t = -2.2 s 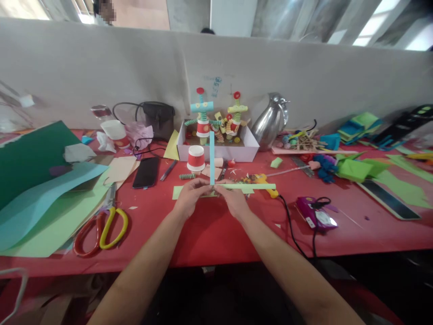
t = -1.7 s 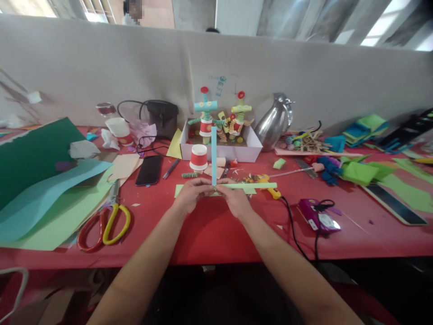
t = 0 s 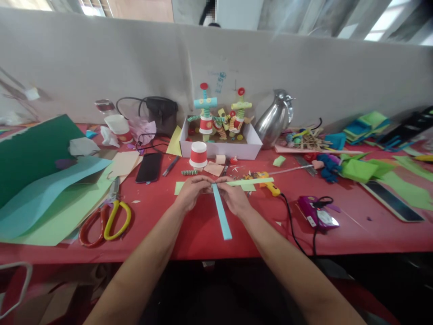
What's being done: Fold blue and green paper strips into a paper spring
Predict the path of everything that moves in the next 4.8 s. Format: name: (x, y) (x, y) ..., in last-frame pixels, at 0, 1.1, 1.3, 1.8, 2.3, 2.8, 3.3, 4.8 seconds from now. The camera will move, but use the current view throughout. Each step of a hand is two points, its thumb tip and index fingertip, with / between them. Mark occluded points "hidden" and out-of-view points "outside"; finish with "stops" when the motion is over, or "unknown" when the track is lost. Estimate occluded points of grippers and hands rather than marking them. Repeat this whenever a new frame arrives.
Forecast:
blue and green paper strips: (214, 185) (214, 179) (215, 178) (215, 178) (215, 180) (215, 181) (217, 185) (215, 176)

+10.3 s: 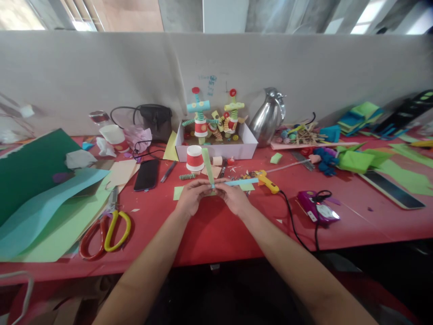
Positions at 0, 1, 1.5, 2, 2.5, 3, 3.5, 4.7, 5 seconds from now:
blue and green paper strips: (213, 184) (212, 183) (211, 179) (212, 182) (212, 182) (212, 184) (213, 186) (208, 177) (212, 179)
left hand: (212, 186)/(209, 183) (211, 184)/(212, 179) (211, 182)/(210, 176) (212, 184)/(212, 181) (213, 185)/(212, 182) (212, 186)/(211, 184) (211, 186)/(212, 183) (207, 177)/(206, 173) (211, 181)/(210, 177)
right hand: (216, 184)/(216, 182) (216, 186)/(216, 180) (212, 184)/(210, 178) (216, 183)/(214, 183) (215, 184)/(215, 182) (216, 184)/(216, 183) (216, 184)/(217, 183) (210, 186)/(209, 177) (215, 181)/(213, 180)

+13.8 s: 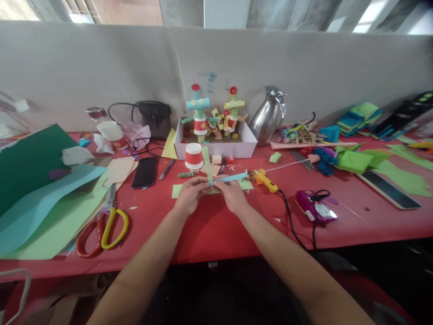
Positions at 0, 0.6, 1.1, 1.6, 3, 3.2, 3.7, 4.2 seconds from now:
left hand: (212, 183)/(209, 182) (210, 183)/(210, 182) (206, 178)/(206, 173) (212, 182)/(209, 177) (210, 183)/(207, 183) (210, 183)/(209, 182) stops

